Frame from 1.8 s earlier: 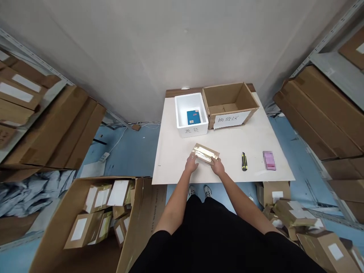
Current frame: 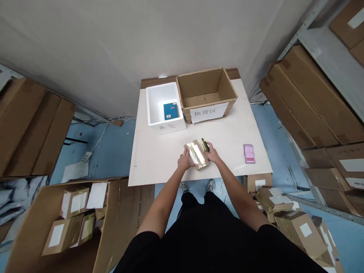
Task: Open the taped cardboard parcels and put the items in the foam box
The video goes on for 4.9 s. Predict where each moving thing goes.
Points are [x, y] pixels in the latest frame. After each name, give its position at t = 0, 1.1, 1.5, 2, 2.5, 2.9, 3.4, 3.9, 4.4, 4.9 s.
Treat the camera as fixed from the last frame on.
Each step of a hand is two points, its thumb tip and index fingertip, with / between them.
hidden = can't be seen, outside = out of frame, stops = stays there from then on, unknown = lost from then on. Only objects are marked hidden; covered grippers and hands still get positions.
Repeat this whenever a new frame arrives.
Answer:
yellow and black utility knife: [205, 146] [199, 156] [214, 171] [210, 148] [210, 153] [210, 156] [212, 157] [201, 141] [207, 149] [209, 159]
left hand: [196, 166]/[189, 148] [200, 166]/[191, 148] [200, 165]/[191, 147] [196, 163]/[187, 156] [192, 159]/[194, 151] [192, 159]/[193, 152] [193, 154]/[191, 147] [182, 166]/[185, 160] [190, 165]/[194, 152] [197, 162]/[190, 151]
right hand: [205, 153]/[206, 142] [199, 165]/[198, 153] [214, 174]/[211, 166] [205, 151]/[211, 144] [210, 155]/[211, 149] [209, 157]/[209, 150] [208, 159]/[215, 152] [193, 144]/[204, 136] [199, 155]/[209, 145] [209, 160]/[209, 154]

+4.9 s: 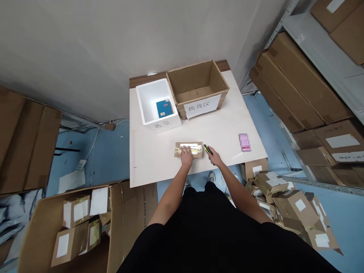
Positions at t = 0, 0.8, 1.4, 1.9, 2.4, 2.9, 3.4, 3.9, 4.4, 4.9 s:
small taped cardboard parcel: [189, 149] [189, 149] [192, 149] [191, 149] [179, 150] [168, 151] [170, 151] [170, 151] [172, 151] [186, 148]
yellow and black utility knife: [208, 151] [207, 154] [205, 149] [203, 147] [189, 151] [175, 150] [170, 145] [173, 149] [189, 162] [203, 143]
left hand: [196, 156]/[189, 146] [196, 155]/[189, 145] [193, 158]/[188, 144] [194, 163]/[183, 150] [175, 158]/[173, 152] [169, 158]/[163, 145] [173, 159]/[167, 144] [172, 159]/[167, 145] [173, 158]/[165, 144] [191, 156]/[183, 149]
right hand: [208, 152]/[208, 146] [207, 157]/[206, 150] [199, 152]/[208, 145] [200, 144]/[200, 146] [186, 148]/[188, 151] [172, 151]/[175, 151] [169, 148]/[168, 141] [171, 153]/[171, 148] [188, 167]/[186, 162] [196, 150]/[204, 140]

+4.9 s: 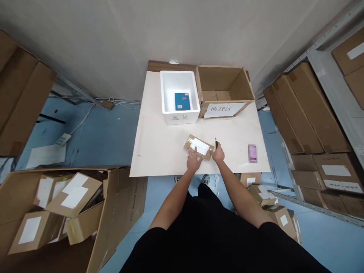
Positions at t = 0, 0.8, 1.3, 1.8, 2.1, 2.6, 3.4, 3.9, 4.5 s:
small taped cardboard parcel: [199, 147] [207, 148] [207, 148] [206, 147] [198, 146] [198, 144] [203, 146] stops
yellow and black utility knife: [217, 146] [232, 155] [234, 162] [225, 148] [214, 134] [216, 143] [229, 151] [233, 158] [233, 151]
left hand: [203, 156]/[195, 147] [207, 156]/[207, 149] [208, 156]/[208, 147] [200, 148]/[198, 142] [192, 157]/[193, 150] [195, 155]/[200, 145] [209, 154]/[207, 146] [208, 153]/[206, 146] [204, 146]/[202, 140]
right hand: [209, 151]/[217, 143] [226, 157]/[224, 150] [228, 162]/[224, 156] [212, 150]/[222, 144] [203, 137]/[214, 131] [204, 148]/[215, 140] [222, 153]/[220, 147] [225, 159]/[224, 156] [225, 153]/[224, 151]

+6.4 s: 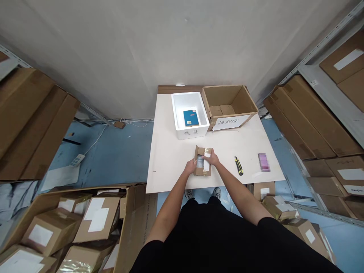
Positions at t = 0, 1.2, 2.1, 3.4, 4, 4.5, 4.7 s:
small taped cardboard parcel: [202, 162] [203, 163] [196, 160] [180, 158] stops
translucent plastic wrap: [200, 162] [200, 162] [194, 163] [208, 159] [213, 154] [219, 158] [210, 158]
small colorful cartoon box: hidden hidden hidden hidden [212, 156] [217, 161] [214, 164]
left hand: [196, 161]/[198, 162] [200, 180]/[202, 175] [193, 177]/[195, 178] [174, 175]/[177, 175] [212, 165]/[212, 161] [210, 159]/[211, 159] [201, 163]/[201, 163]
right hand: [204, 157]/[209, 151] [206, 165]/[201, 157] [196, 168]/[193, 158] [211, 157]/[206, 152] [220, 170]/[215, 163] [225, 169]/[222, 161] [222, 170]/[218, 163]

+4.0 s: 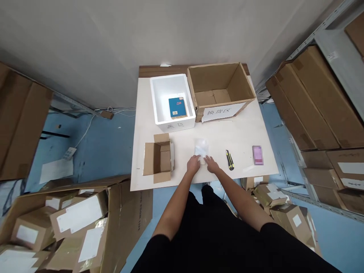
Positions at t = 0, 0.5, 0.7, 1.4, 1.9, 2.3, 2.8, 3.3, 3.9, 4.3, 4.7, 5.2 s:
translucent plastic wrap: [201, 149] [207, 154] [198, 154] [192, 154] [192, 153] [192, 153] [192, 153] [192, 154] [190, 150] [205, 154] [199, 155] [199, 155]
small colorful cartoon box: [201, 152] [206, 157] [203, 159] [202, 156] [201, 156] [201, 155] [201, 156] [201, 158] [196, 161] [196, 160] [195, 159] [199, 153]
left hand: [199, 162]/[200, 157] [198, 155]/[199, 154] [189, 159]/[189, 158] [189, 169]/[191, 160] [190, 170]/[191, 159] [190, 171]/[192, 159] [191, 171]/[192, 160] [191, 171]/[192, 159] [192, 172]/[193, 160] [190, 168]/[191, 160] [193, 165]/[192, 161] [196, 160]/[194, 154]
right hand: [209, 166]/[204, 158] [214, 165]/[212, 156] [211, 166]/[207, 158] [197, 163]/[200, 156] [201, 159]/[201, 155] [200, 158]/[198, 159] [201, 162]/[199, 159] [200, 164]/[198, 163] [201, 156]/[199, 157] [221, 158]/[219, 153] [203, 171]/[197, 162] [206, 158]/[204, 151]

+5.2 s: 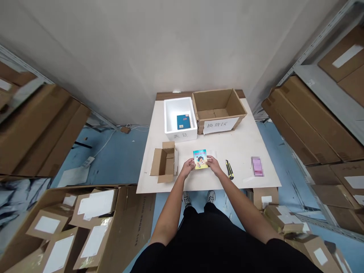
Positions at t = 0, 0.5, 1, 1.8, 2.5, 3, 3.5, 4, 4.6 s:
translucent plastic wrap: [204, 162] [204, 162] [204, 162] [204, 162] [204, 162] [204, 162] [200, 165] [202, 164] [170, 160]
small colorful cartoon box: [200, 159] [201, 145] [202, 141] [198, 131] [187, 119] [182, 127] stops
left hand: [197, 164]/[196, 160] [203, 153]/[201, 146] [204, 151]/[201, 141] [205, 144]/[201, 135] [175, 121]/[173, 115] [177, 134]/[176, 128] [195, 176]/[190, 170] [202, 175]/[204, 165] [168, 183]/[168, 173]
right hand: [205, 162]/[205, 157] [207, 154]/[206, 147] [214, 149]/[212, 140] [207, 147]/[202, 140] [188, 119]/[190, 114] [197, 136]/[198, 133] [211, 170]/[211, 165] [203, 168]/[203, 168] [166, 171]/[167, 168]

